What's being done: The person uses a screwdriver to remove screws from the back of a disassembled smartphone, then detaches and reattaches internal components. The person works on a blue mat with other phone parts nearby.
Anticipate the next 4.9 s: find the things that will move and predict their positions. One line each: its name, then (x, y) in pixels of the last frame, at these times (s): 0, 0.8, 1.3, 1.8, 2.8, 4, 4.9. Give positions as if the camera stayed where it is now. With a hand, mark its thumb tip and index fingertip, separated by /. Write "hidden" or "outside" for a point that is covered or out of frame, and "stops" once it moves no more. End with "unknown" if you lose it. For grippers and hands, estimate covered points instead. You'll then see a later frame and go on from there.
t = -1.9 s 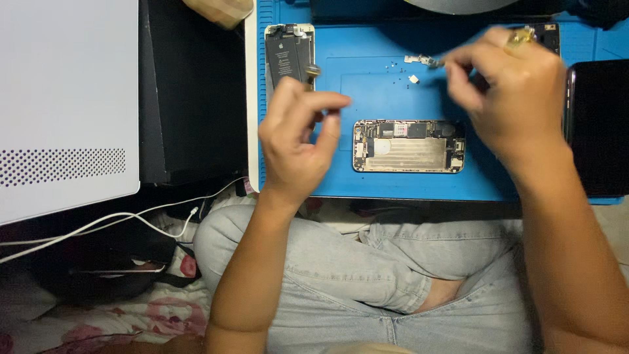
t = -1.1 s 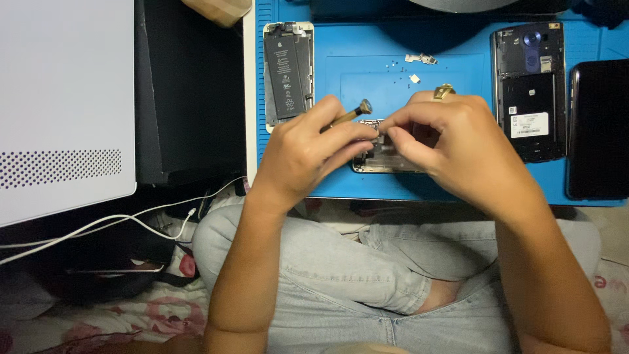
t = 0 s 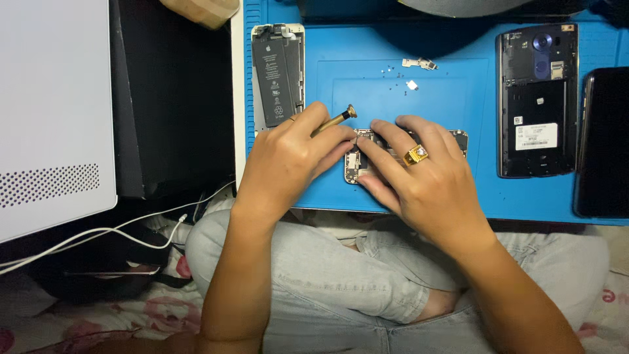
gold and black precision screwdriver: (330, 123) (331, 122) (331, 123) (331, 122) (325, 129) (312, 111) (341, 145)
left hand: (349, 140)/(344, 134) (346, 139)/(345, 134) (347, 143)/(344, 136) (347, 141)/(344, 134) (341, 145)/(340, 142) (326, 127)/(330, 122) (369, 161)/(360, 157)
right hand: (359, 169)/(361, 139) (355, 171)/(361, 134) (360, 168)/(366, 144) (360, 164)/(362, 139) (360, 165)/(361, 135) (423, 72)/(440, 91) (382, 153)/(374, 152)

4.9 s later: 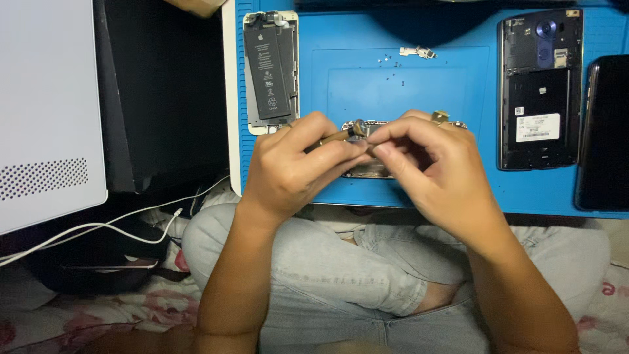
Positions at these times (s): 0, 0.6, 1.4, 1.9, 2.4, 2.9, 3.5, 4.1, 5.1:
gold and black precision screwdriver: (336, 137) (337, 137) (331, 117) (334, 123) (330, 118) (337, 134) (321, 110) (322, 113) (283, 85)
small silver metal cover plate: hidden hidden hidden hidden hidden (369, 145) (349, 130) stops
left hand: (365, 154)/(356, 149) (366, 153)/(365, 148) (364, 145)/(360, 137) (360, 142)/(361, 136) (357, 151)/(361, 137) (368, 168)/(364, 150) (342, 134)/(336, 126) (347, 135)/(339, 127) (288, 106)/(314, 82)
right hand: (379, 145)/(370, 145) (370, 151)/(373, 159) (365, 152)/(364, 147) (368, 147)/(369, 150) (365, 148)/(358, 153) (366, 163)/(365, 170) (354, 176)/(365, 126) (352, 179)/(363, 130) (356, 174)/(367, 132)

